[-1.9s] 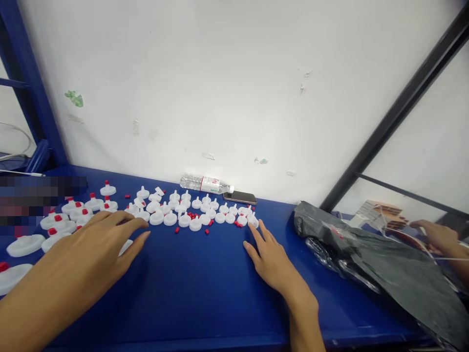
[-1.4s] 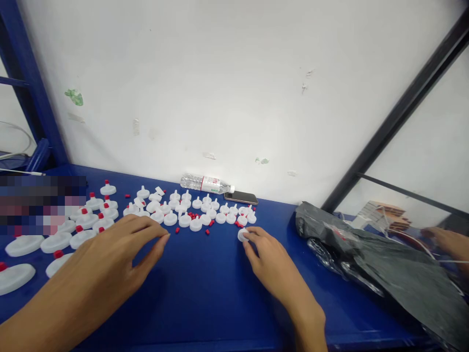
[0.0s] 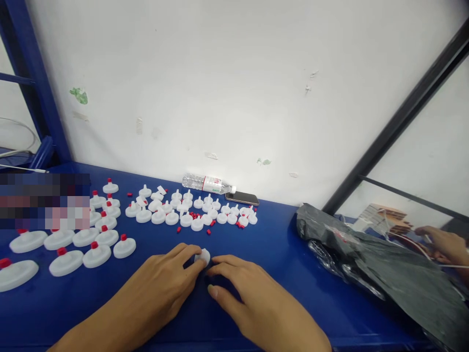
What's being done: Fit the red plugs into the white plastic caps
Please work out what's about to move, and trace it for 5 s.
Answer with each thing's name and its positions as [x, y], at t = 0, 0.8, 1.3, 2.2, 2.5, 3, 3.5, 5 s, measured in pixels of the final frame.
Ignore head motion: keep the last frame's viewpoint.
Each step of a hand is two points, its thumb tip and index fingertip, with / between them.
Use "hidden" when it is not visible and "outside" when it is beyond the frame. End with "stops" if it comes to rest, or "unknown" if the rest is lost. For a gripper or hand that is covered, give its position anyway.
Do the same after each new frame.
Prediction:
white plastic cap: [203, 257] [191, 239] [191, 238] [192, 239] [193, 238] [192, 239] [192, 240] [203, 248]
left hand: [186, 270]/[207, 265] [181, 257]/[194, 244] [183, 255]/[194, 244] [184, 255]/[196, 243] [183, 257]/[196, 242] [181, 260]/[197, 246] [184, 256]/[198, 245] [193, 266]/[210, 252]
right hand: [213, 288]/[203, 273] [204, 255]/[200, 235] [211, 249]/[203, 235] [204, 254]/[202, 233] [198, 255]/[201, 230] [199, 250]/[199, 228] [212, 247]/[203, 241] [213, 243]/[203, 247]

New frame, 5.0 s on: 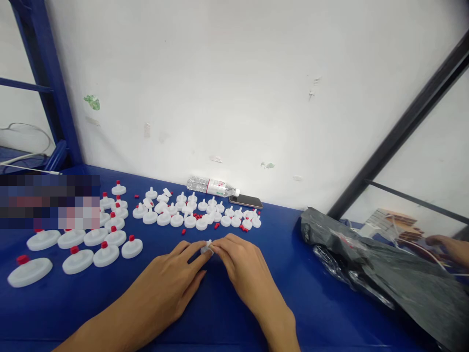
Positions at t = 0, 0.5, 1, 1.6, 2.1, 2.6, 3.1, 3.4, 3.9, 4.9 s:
white plastic cap: [207, 250] [212, 255] [214, 259] stops
left hand: [198, 268]/[214, 255] [203, 272]/[220, 261] [205, 279]/[217, 277] [205, 278]/[218, 273] [197, 276]/[218, 266] [196, 276]/[218, 267] [194, 274]/[218, 264] [194, 274]/[218, 265] [194, 275]/[216, 269] [200, 267]/[218, 247]
right hand: [217, 246]/[208, 250] [217, 245]/[212, 249] [216, 247]/[207, 252] [215, 248]/[211, 251] [215, 247]/[214, 253] [215, 248]/[214, 254] [215, 248]/[211, 255] [215, 248]/[211, 254] [217, 248]/[212, 254] [216, 253]/[215, 257]

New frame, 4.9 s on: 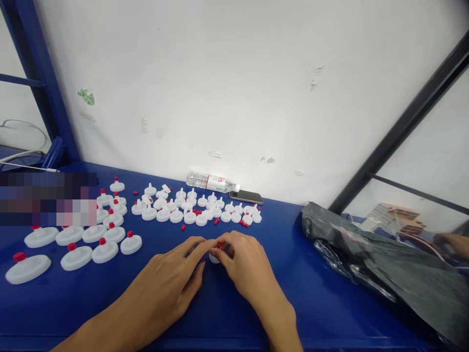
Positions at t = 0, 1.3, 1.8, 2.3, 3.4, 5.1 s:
white plastic cap: [236, 217] [236, 217] [236, 217] [234, 220] [231, 229] [231, 229]
left hand: [200, 262]/[218, 242] [197, 260]/[216, 238] [197, 260]/[216, 240] [196, 261]/[216, 240] [198, 261]/[216, 240] [172, 244]/[170, 251]
right hand: [215, 248]/[215, 252] [214, 245]/[217, 242] [233, 224]/[233, 209] [234, 224]/[228, 213] [255, 215]/[252, 213] [261, 215]/[269, 229]

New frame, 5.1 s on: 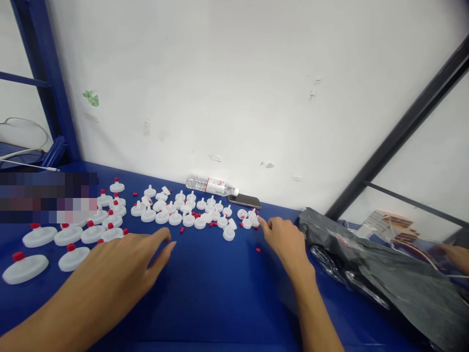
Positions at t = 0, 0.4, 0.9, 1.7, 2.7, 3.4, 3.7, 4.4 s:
white plastic cap: [229, 234] [229, 234] [229, 234] [209, 242] [209, 247] [188, 251] [193, 247] hidden
white plastic cap: [222, 222] [222, 222] [222, 222] [222, 222] hidden hidden [222, 223] [218, 240]
small red plug: hidden hidden hidden [223, 236] [211, 240] hidden hidden hidden
left hand: [170, 247]/[168, 254] [188, 258]/[186, 269] [189, 259]/[190, 267] [191, 268]/[210, 242] [193, 269]/[214, 255] [193, 257]/[207, 245] [189, 252]/[200, 234] unknown
right hand: [259, 220]/[266, 234] [246, 246]/[259, 259] [239, 234]/[240, 239] [222, 226]/[222, 237] [209, 234]/[212, 244] [215, 230]/[211, 244] [227, 226]/[229, 225] [211, 241]/[218, 239]

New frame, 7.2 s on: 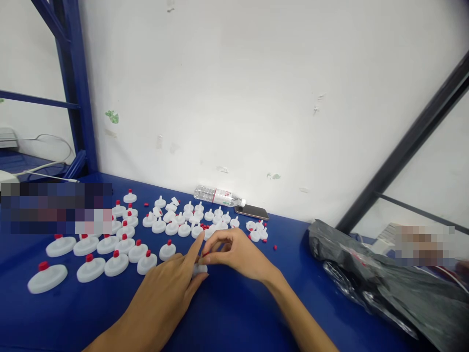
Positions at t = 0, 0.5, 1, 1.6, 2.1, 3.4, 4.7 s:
white plastic cap: [199, 270] [197, 272] hidden hidden [193, 245] stops
white plastic cap: hidden [255, 235] [255, 235] [255, 235] [255, 235] [255, 235] [254, 267]
left hand: [196, 269]/[201, 239] [199, 262]/[210, 239] [199, 266]/[207, 256] [196, 265]/[203, 245] [202, 266]/[210, 239] [206, 271]/[215, 253] [209, 275]/[216, 257]
right hand: [196, 265]/[202, 259] [191, 269]/[193, 265] [195, 270]/[195, 265] [191, 266]/[193, 254] [207, 260]/[198, 235] [267, 238]/[271, 243] [257, 268]/[250, 258]

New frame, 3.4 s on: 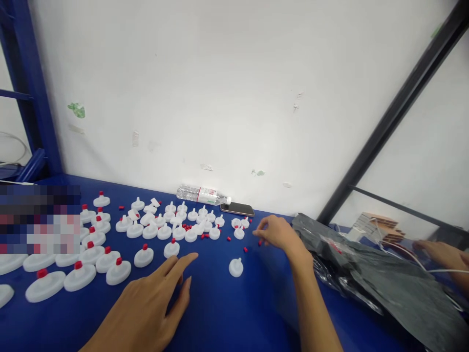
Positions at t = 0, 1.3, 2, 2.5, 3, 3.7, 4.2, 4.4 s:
white plastic cap: [236, 267] [235, 265] [217, 271] [201, 262] [193, 261] stops
small red plug: hidden [238, 256] [220, 262] [204, 254] [194, 253] stops
left hand: [184, 275]/[196, 255] [187, 279]/[197, 259] [188, 279]/[197, 268] [190, 281]/[200, 276] [194, 285]/[205, 282] [192, 285]/[205, 286] [192, 287]/[202, 291] [192, 286]/[201, 292]
right hand: [251, 234]/[255, 239] [238, 266]/[233, 257] [213, 261]/[216, 269] [196, 248]/[203, 258] [241, 219]/[243, 224] [250, 238]/[256, 239] [239, 231]/[238, 233] [232, 233]/[229, 233]

